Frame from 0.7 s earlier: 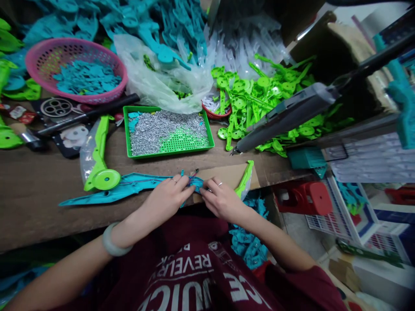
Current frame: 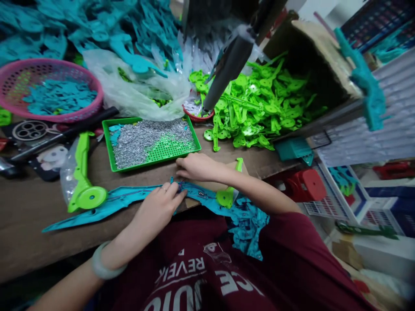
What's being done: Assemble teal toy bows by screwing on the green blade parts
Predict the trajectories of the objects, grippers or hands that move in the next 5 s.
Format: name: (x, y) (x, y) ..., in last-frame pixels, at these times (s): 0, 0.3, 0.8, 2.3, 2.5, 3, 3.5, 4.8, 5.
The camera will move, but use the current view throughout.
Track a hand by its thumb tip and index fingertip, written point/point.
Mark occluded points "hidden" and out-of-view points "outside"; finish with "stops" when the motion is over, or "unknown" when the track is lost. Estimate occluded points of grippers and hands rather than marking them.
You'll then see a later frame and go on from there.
teal bow half with green blades: (184, 188) (184, 189) (182, 188) (176, 190) stops
left hand: (172, 197)/(185, 190) (173, 199)/(185, 191) (174, 200)/(183, 190) (180, 204)/(184, 196) (181, 203)/(186, 193) (182, 201)/(187, 193) (181, 203)/(187, 192) stops
right hand: (179, 172)/(182, 172) (184, 175)/(190, 179) (189, 176)/(183, 178) (188, 183)/(185, 186) (187, 181)/(188, 186) (189, 185)/(188, 188) (188, 184)/(188, 188) (192, 193)/(190, 198) (195, 197)/(193, 201)

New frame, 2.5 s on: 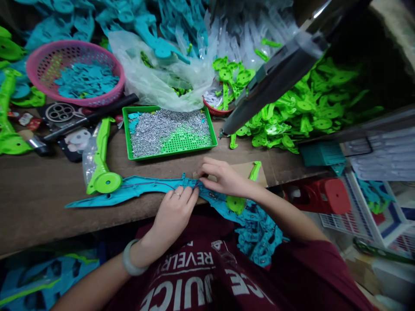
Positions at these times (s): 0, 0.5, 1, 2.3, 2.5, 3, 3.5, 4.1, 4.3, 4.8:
left hand: (192, 198)/(197, 188) (192, 196)/(198, 188) (192, 198)/(198, 188) (191, 199)/(196, 190) (191, 199)/(196, 191) (189, 199)/(194, 188) (189, 200)/(195, 188) (191, 200)/(195, 195) (190, 201)/(192, 198) (188, 201)/(192, 193)
right hand: (201, 178)/(201, 182) (202, 181)/(201, 184) (201, 180)/(200, 184) (205, 191)/(202, 195) (208, 194)/(205, 198) (201, 185)/(201, 186) (206, 186)/(199, 186) (201, 181)/(199, 184) (195, 183)/(196, 187) (193, 184)/(194, 189)

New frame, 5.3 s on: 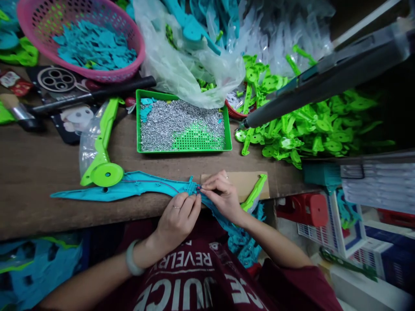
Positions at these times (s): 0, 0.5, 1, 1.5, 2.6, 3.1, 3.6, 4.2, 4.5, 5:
teal bow half with green blades: (193, 187) (193, 187) (193, 187) (192, 187) (189, 184) (193, 188) (195, 186) (187, 189) (184, 190) (179, 199)
small green peg: hidden hidden hidden hidden hidden hidden hidden (244, 213) (242, 196) (252, 219)
left hand: (195, 204)/(201, 197) (196, 203)/(201, 196) (198, 203)/(202, 197) (197, 203)/(203, 194) (197, 201)/(200, 193) (194, 213)/(204, 203) (199, 207)/(210, 194) (189, 211)/(197, 197) (185, 209)/(193, 197) (157, 191)/(151, 171)
right hand: (202, 189)/(203, 193) (203, 188)/(202, 191) (211, 207)/(208, 204) (210, 202)/(209, 195) (183, 64)/(186, 62) unknown

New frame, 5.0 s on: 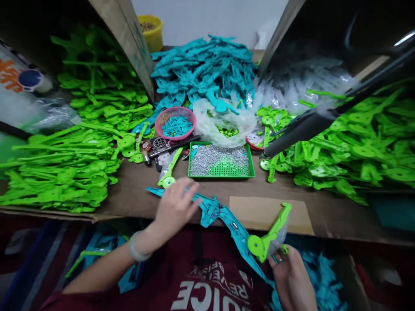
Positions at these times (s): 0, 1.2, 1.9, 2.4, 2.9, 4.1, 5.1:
teal bow half with green blades: (211, 210) (238, 214) hidden hidden (229, 213) stops
teal bow cover half: (214, 98) (214, 98) (214, 98) (211, 96) (210, 105) (183, 117) (117, 182)
small green peg: (285, 249) hidden hidden hidden (253, 191) hidden (147, 264)
left hand: (198, 198)/(196, 186) (185, 205)/(187, 198) (208, 98)/(203, 99) (214, 74)/(209, 71) (222, 91)/(221, 95) (219, 169)/(215, 155) (111, 208)/(149, 186)
right hand: (285, 245)/(278, 245) (301, 212)/(301, 216) unknown

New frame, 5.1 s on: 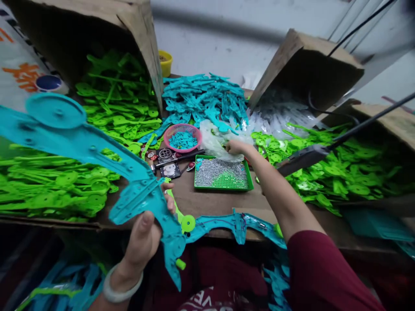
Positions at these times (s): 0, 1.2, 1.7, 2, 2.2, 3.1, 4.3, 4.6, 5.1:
teal bow cover half: (137, 186) hidden (261, 237) (262, 231) (262, 233) hidden (240, 216) (239, 216) (237, 219)
small green peg: hidden (255, 217) (312, 203) (302, 200) (287, 194) (315, 210) hidden hidden hidden
right hand: (225, 149)/(226, 145) (259, 224)/(245, 205) (314, 215)/(319, 225) (307, 217)/(307, 215) (298, 212)/(296, 208) (321, 219)/(331, 213) (256, 223)/(246, 204) (254, 221)/(244, 205) (250, 226)/(242, 206)

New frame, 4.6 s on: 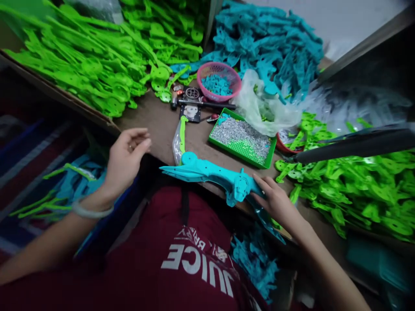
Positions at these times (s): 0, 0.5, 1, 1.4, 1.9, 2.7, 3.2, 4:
teal bow half with green blades: (253, 203) (253, 203) (251, 200) (251, 198) (244, 190) (252, 196) (245, 190) (236, 188)
gray electric screwdriver: (353, 145) (353, 145) (353, 145) (353, 145) (353, 145) (353, 145) (353, 145) (301, 127)
left hand: (151, 142)/(148, 132) (165, 171)/(164, 164) (222, 188)/(233, 172) (219, 180)/(231, 169) (215, 175)/(225, 165) (214, 177)/(228, 162) (228, 196)/(244, 187) (226, 193)/(237, 188)
right hand: (253, 192)/(251, 175) (246, 195)/(247, 175) (252, 199)/(255, 186) (270, 204)/(273, 199) (261, 225)/(262, 223) (277, 238)/(275, 233) (376, 197)/(373, 183) (271, 124)/(273, 123)

